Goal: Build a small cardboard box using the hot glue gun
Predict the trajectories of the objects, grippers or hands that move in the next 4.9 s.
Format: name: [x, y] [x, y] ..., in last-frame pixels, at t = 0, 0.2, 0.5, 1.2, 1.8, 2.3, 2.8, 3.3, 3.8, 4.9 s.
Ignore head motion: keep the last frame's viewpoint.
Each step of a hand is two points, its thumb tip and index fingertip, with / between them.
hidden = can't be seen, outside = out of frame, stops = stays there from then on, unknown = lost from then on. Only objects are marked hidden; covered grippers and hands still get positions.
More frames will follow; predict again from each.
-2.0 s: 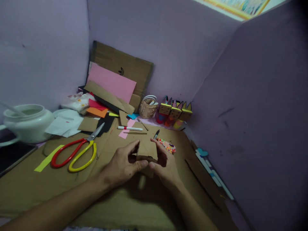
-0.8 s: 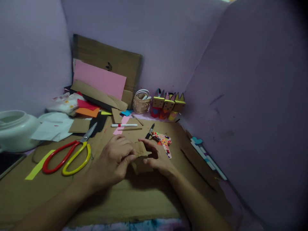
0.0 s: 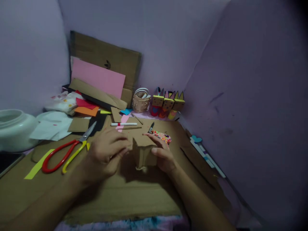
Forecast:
small cardboard box: [143, 151] [141, 152] [138, 151] [134, 152] [122, 137] [113, 129] [114, 133] [125, 146] [124, 147] [128, 154]
black marker pen: [151, 128] [151, 128] [151, 128] [151, 128] [147, 135] [145, 126] [144, 117] [156, 148] [184, 140] [169, 140]
left hand: [126, 150]/[133, 145] [136, 152]/[134, 133] [138, 155]/[138, 134] [134, 149]/[135, 135] [119, 133]/[122, 127] [108, 127]/[108, 120] [109, 128]/[114, 121] [121, 140]/[127, 133] [120, 135]/[127, 132] [127, 143]/[130, 144]
right hand: [150, 151]/[144, 136] [152, 149]/[143, 134] [148, 153]/[143, 133] [144, 146]/[146, 141] [153, 134]/[149, 134] [147, 139]/[144, 139] [147, 121]/[142, 119] [159, 144]/[158, 131] [185, 143]/[176, 140] [170, 140]/[163, 140]

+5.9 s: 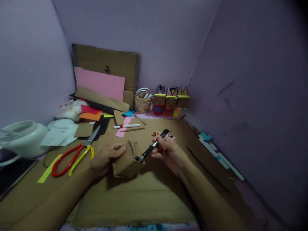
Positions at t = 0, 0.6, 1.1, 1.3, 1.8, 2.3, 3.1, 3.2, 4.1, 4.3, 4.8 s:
small cardboard box: [128, 160] [127, 162] [127, 158] [126, 161] [128, 159] [129, 161] [127, 155] [127, 155] [120, 156] [121, 156] [124, 156]
black marker pen: hidden [153, 148] [147, 161] [140, 182] [139, 169] [136, 148] [141, 145] [136, 152] [115, 144] stops
left hand: [130, 148]/[138, 145] [126, 168]/[128, 141] [124, 165]/[127, 140] [124, 166]/[127, 139] [123, 170]/[130, 141] [125, 171]/[133, 142] [126, 163]/[124, 147] [126, 164]/[124, 148] [121, 156]/[121, 138] [119, 156]/[121, 137] [119, 164]/[120, 136]

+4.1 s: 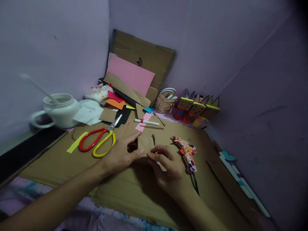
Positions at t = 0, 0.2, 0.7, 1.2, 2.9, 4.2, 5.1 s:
small cardboard box: [145, 150] [145, 150] [148, 151] [152, 155] [142, 131] [153, 139] [153, 137]
left hand: [147, 150]/[144, 131] [144, 149]/[146, 131] [144, 157]/[145, 130] [146, 158]/[153, 137] [137, 131]/[141, 125] [152, 145]/[148, 124] [149, 138]/[146, 121]
right hand: [153, 158]/[147, 157] [153, 158]/[152, 160] [155, 157]/[156, 157] [163, 152]/[158, 137] unknown

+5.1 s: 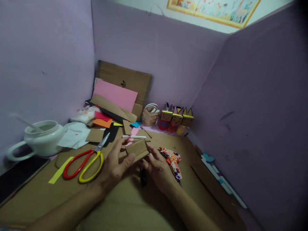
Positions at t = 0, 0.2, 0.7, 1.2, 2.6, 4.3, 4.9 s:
small cardboard box: [138, 152] [139, 152] [140, 152] [141, 152] [135, 159] [133, 167] [137, 161]
left hand: [133, 154]/[131, 138] [133, 149]/[134, 142] [138, 160]/[136, 144] [138, 164]/[138, 146] [137, 156]/[133, 141] [137, 151]/[145, 163] [138, 158]/[138, 146]
right hand: [148, 155]/[145, 146] [148, 156]/[146, 145] [142, 160]/[147, 147] [145, 164]/[149, 147] [141, 169]/[141, 168] [135, 181]/[138, 148] [139, 170]/[141, 152]

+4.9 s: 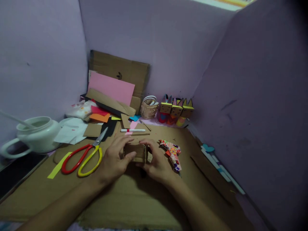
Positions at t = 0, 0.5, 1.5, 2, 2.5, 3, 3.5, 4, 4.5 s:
small cardboard box: [135, 154] [137, 143] [138, 152] [139, 153] [139, 148] [124, 135] [128, 140] [142, 152] [143, 155]
black marker pen: [142, 171] [142, 171] [142, 171] [142, 171] [142, 171] [138, 158] [174, 138] [174, 142] [174, 142]
left hand: [136, 151]/[136, 139] [135, 146]/[133, 134] [136, 163]/[139, 136] [135, 168]/[136, 138] [135, 155]/[136, 134] [120, 135]/[120, 126] [126, 140]/[124, 130] [140, 162]/[133, 144] [141, 166]/[134, 146]
right hand: [138, 163]/[139, 145] [141, 153]/[145, 131] [143, 159]/[143, 137] [143, 166]/[144, 138] [143, 163]/[148, 133] [140, 157]/[144, 158] [172, 133]/[173, 131] [139, 167]/[147, 136] [141, 164]/[145, 143]

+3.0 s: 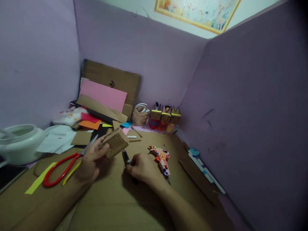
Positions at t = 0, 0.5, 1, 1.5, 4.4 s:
small cardboard box: [115, 142] [119, 147] [132, 159] [134, 162] [147, 149]
black marker pen: [129, 166] [164, 144] [165, 148] stops
left hand: [111, 142]/[111, 133] [116, 147]/[116, 137] [130, 169]/[124, 151] [131, 173]/[126, 153] unknown
right hand: [131, 164]/[135, 165] [162, 139]/[163, 137] [129, 174]/[138, 143] [131, 171]/[136, 150] [158, 141]/[148, 140]

